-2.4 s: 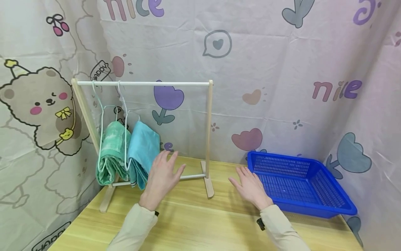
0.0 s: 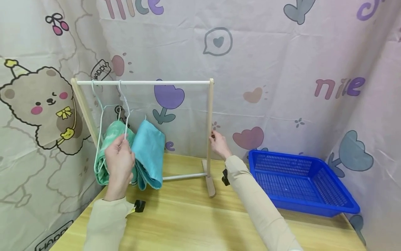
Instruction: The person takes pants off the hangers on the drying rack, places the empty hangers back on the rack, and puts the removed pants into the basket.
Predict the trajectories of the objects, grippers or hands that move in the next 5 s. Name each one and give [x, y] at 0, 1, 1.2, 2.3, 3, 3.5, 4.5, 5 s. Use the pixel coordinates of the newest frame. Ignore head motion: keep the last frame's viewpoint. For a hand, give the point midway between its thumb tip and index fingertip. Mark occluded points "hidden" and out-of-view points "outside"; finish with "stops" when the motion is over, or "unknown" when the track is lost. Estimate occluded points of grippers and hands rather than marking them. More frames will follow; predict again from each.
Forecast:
light blue pants: [148, 153] [154, 145] [156, 143] [178, 162] [177, 167] [181, 165] [183, 162] [184, 158]
white wire hanger: [128, 121] [132, 112] [132, 110] [162, 128] [164, 129] [162, 131] [165, 139] [169, 145]
left hand: [119, 135] [121, 129] [121, 129] [146, 150] [149, 152] [147, 154] [151, 163] [155, 165]
right hand: [206, 134] [206, 134] [205, 134] [205, 142] [181, 173] [187, 165] [191, 147] [190, 138]

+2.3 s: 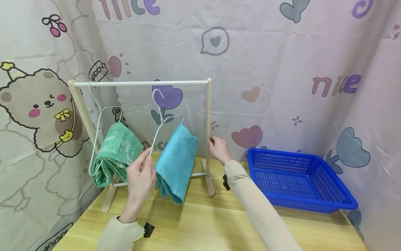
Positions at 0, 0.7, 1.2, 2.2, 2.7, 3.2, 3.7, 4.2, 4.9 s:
light blue pants: [177, 162] [178, 164] [181, 165] [182, 161] [184, 156] [190, 146] [197, 140] [212, 153] [233, 150]
white wire hanger: [160, 128] [162, 129] [161, 132] [164, 140] [168, 145] [165, 148] [165, 154] stops
left hand: [145, 151] [148, 152] [147, 154] [150, 164] [155, 166] [152, 171] [150, 174] [147, 172] [145, 171]
right hand: [204, 141] [181, 173] [186, 165] [191, 147] [190, 138] [197, 126] [205, 118] [215, 123] [241, 116]

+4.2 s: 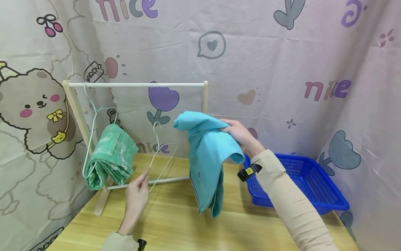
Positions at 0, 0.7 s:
light blue pants: [208, 155] [230, 152]
right hand: [212, 125] [238, 118]

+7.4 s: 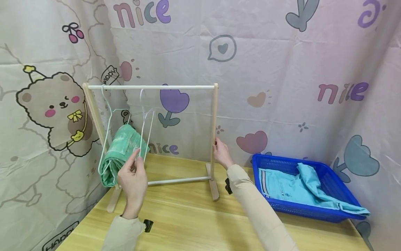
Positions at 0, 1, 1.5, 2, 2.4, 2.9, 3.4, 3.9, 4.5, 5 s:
green tie-dye pants: [123, 152] [123, 152] [123, 152] [123, 152] [123, 152] [131, 153] [135, 152] [132, 145] [139, 147] [136, 149]
left hand: [132, 153] [148, 137] [140, 142] [122, 143] [99, 146] [101, 144] [102, 141] [97, 141] [95, 145] [90, 161]

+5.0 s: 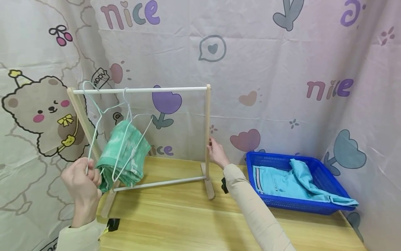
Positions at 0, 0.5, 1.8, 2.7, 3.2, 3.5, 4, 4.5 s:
green tie-dye pants: [124, 154] [131, 168] [148, 169] [152, 167] [158, 169] [160, 166] [161, 155] [164, 149]
mint green wire hanger: [102, 121] [114, 136] [131, 138] [135, 137] [137, 139] [138, 140] [134, 142] [139, 147]
left hand: [82, 166] [92, 168] [115, 173] [120, 171] [122, 171] [124, 168] [122, 167] [125, 169]
right hand: [204, 142] [204, 142] [189, 165] [157, 183] [164, 174] [169, 163] [169, 153] [172, 146]

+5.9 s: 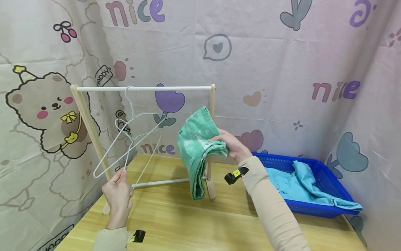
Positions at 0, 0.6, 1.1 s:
green tie-dye pants: [200, 147] [217, 159] [237, 163]
right hand: [203, 135] [224, 136] [249, 137]

